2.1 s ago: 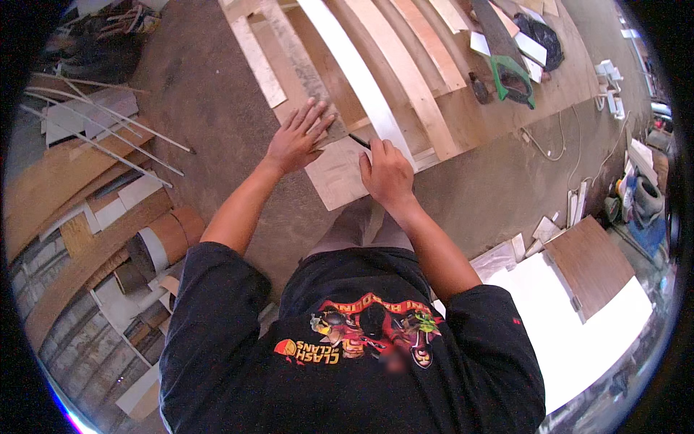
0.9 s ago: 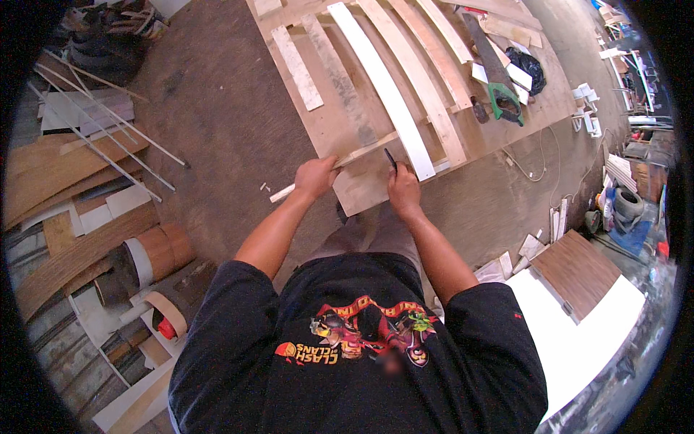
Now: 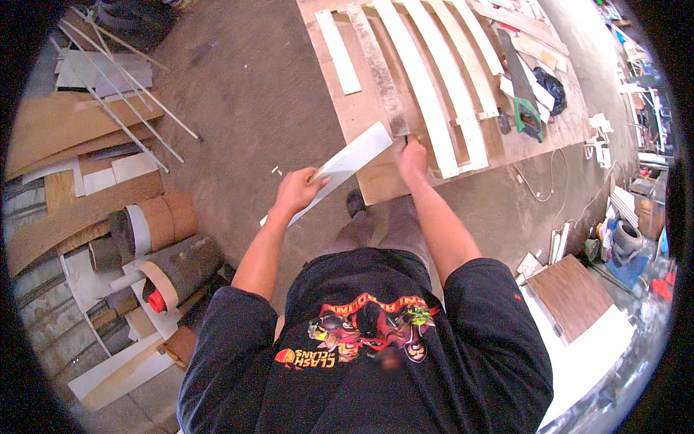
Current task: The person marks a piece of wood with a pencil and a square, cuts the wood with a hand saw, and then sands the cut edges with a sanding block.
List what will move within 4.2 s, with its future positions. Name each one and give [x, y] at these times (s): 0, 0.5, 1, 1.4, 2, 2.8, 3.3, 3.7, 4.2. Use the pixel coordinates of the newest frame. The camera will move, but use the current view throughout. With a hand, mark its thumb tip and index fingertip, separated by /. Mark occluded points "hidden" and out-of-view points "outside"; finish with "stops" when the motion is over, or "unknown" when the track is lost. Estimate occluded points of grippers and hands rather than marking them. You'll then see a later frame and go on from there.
white wooden board: [331, 174] [411, 143] [479, 128] [495, 126] [491, 94] [519, 68] [506, 61] [505, 94] [496, 94]
black pen: [407, 141] [459, 136] [521, 133] [502, 107] [498, 72] [487, 72] stops
short pale plank: [539, 52] [539, 52] [539, 52] [539, 52] [539, 52] [531, 40] [525, 6] stops
left hand: [326, 180]/[318, 178] [399, 152]/[386, 148] [480, 128]/[464, 127] [496, 124]/[481, 125] [493, 94]/[477, 98] [522, 66]/[513, 76] [503, 54]/[501, 69] [499, 86]/[502, 105] [491, 88]/[494, 103]
right hand: [405, 147]/[407, 142] [452, 149]/[453, 144] [512, 130]/[512, 128] [493, 109]/[493, 108] [489, 79]/[490, 79] [535, 54]/[531, 43] [519, 28]/[518, 17] [504, 82]/[499, 73] [504, 80]/[499, 78]

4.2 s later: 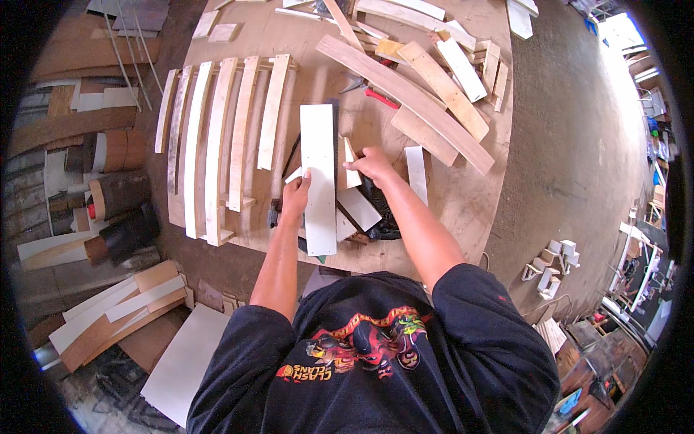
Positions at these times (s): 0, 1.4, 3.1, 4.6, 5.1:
white wooden board: [319, 179] [322, 192] [455, 249] [472, 216] [474, 223]
hand saw with green handle: [335, 163] [335, 163] [499, 306] [506, 259] [500, 260]
small square wood block: [351, 163] [417, 64] stops
left hand: [308, 171]/[312, 187] [316, 189]/[305, 201] [463, 248]/[457, 238] [481, 210]/[478, 206] [476, 225]/[480, 209]
right hand: [344, 166]/[352, 159] [363, 182]/[366, 176] [475, 319]/[476, 321] [492, 290]/[493, 291] [486, 294]/[488, 297]

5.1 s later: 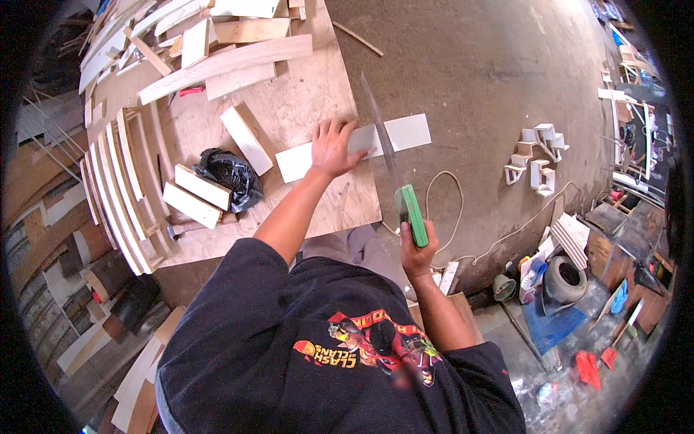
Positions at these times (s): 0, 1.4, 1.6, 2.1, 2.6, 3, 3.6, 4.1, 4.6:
white wooden board: [355, 145] [197, 236] [187, 234] [183, 231] [146, 248] [147, 356] [136, 407] [152, 399] [153, 381]
black pen: [159, 179] [159, 179] [159, 179] [164, 154] [95, 343] hidden hidden hidden outside
hand saw with green handle: [397, 174] [218, 139] stops
left hand: [361, 147]/[354, 127] [198, 245]/[194, 244] [186, 245]/[183, 244] [182, 241]/[178, 239] [151, 254]/[133, 247] [149, 349]/[112, 343] [145, 399]/[115, 406] [161, 393]/[131, 395] [162, 379]/[135, 376]
right hand: [404, 223]/[410, 225] [205, 187]/[211, 177] [177, 170]/[185, 162] [177, 148]/[185, 148] [122, 268]/[114, 250] [186, 418]/[179, 430] outside outside [188, 413]/[179, 421]

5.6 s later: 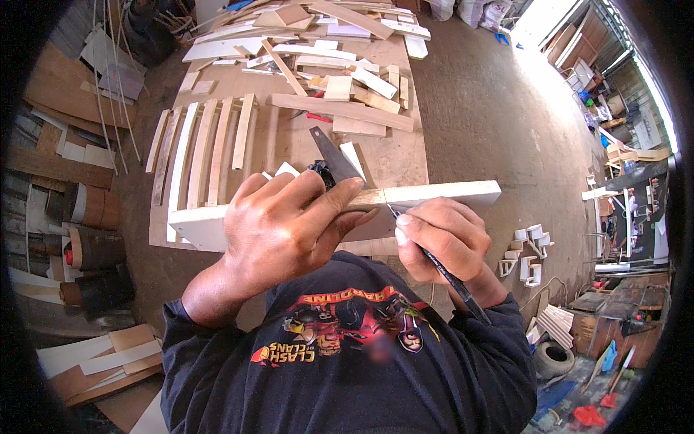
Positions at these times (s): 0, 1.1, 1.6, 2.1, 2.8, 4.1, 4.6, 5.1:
white wooden board: [358, 208] [354, 212] [354, 210] [349, 209] [272, 232] [296, 232] [371, 220] [407, 198]
black pen: [440, 268] [438, 264] [437, 258] [431, 253] [319, 183] hidden hidden hidden
hand saw with green handle: [334, 158] [334, 158] [334, 158] [334, 158] [334, 158] [348, 179] [424, 199] [467, 197]
left hand: [348, 222]/[349, 187] [347, 221]/[346, 190] [350, 219]/[347, 188] [349, 216]/[341, 188] [272, 225]/[265, 218] [293, 227]/[289, 219] [360, 217]/[360, 205] [413, 191]/[408, 188]
right hand: [402, 232]/[405, 222] [399, 229]/[402, 222] [399, 224]/[399, 218] [394, 220]/[393, 213] [301, 202]/[313, 207] [368, 234]/[374, 220] [426, 232]/[429, 226] [453, 213]/[457, 211]

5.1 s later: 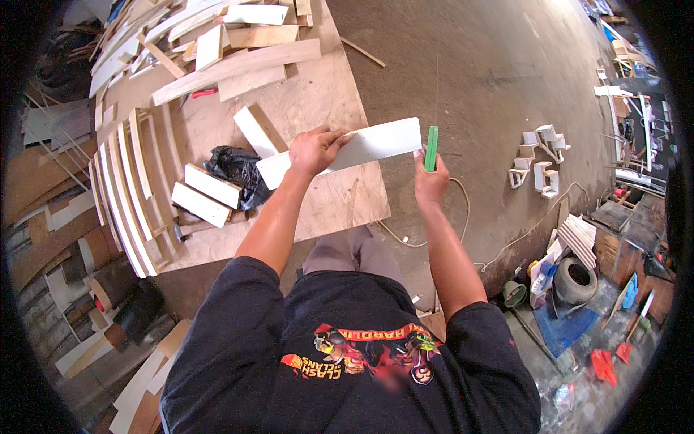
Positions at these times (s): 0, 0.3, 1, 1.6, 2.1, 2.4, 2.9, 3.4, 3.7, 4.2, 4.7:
white wooden board: [343, 150] [343, 133] [341, 133] [352, 132] [353, 130] [353, 129] [354, 130] [355, 125] [356, 153] [373, 196] [372, 206]
hand saw with green handle: [434, 128] [427, 118] [422, 104] [423, 100] [423, 99] [422, 98] [426, 93] [439, 102] [419, 129] [435, 172] [434, 174]
left hand: [347, 139]/[343, 134] [348, 117]/[344, 119] [343, 117]/[341, 114] [351, 114]/[348, 115] [350, 113]/[345, 114] [344, 102]/[326, 88] [342, 102]/[324, 87] [343, 97]/[326, 81] [345, 123]/[328, 106] [360, 170]/[342, 154] [363, 180]/[344, 161]
right hand: [418, 152]/[426, 147] [411, 132]/[419, 134] [415, 130]/[421, 133] [421, 129]/[426, 132] [419, 130]/[423, 134] [419, 129]/[423, 135] [433, 148]/[439, 142] [428, 114]/[437, 120] [420, 149]/[429, 151] [429, 190]/[437, 189] [432, 199]/[438, 198]

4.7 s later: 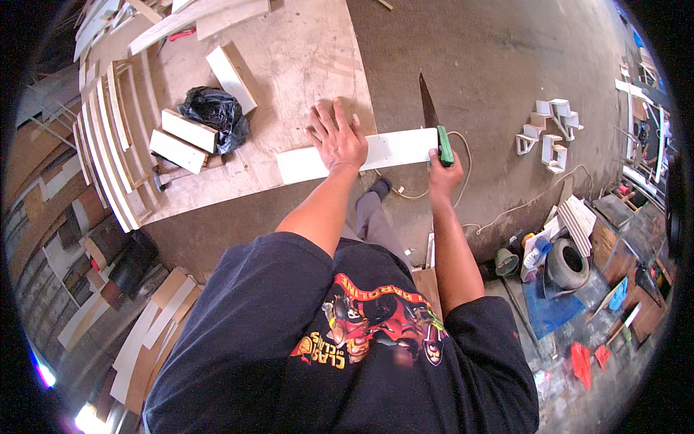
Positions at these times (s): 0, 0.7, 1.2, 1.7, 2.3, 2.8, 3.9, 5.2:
hand saw with green handle: [437, 124] [433, 123] [436, 120] [437, 118] [459, 136] [406, 171] [402, 179] [401, 181]
right hand: [432, 151]/[439, 151] [429, 147]/[435, 147] [433, 144]/[440, 143] [432, 147]/[439, 145] [458, 173]/[464, 170] [417, 225]/[425, 224] [409, 224]/[419, 218] [407, 222]/[415, 217]

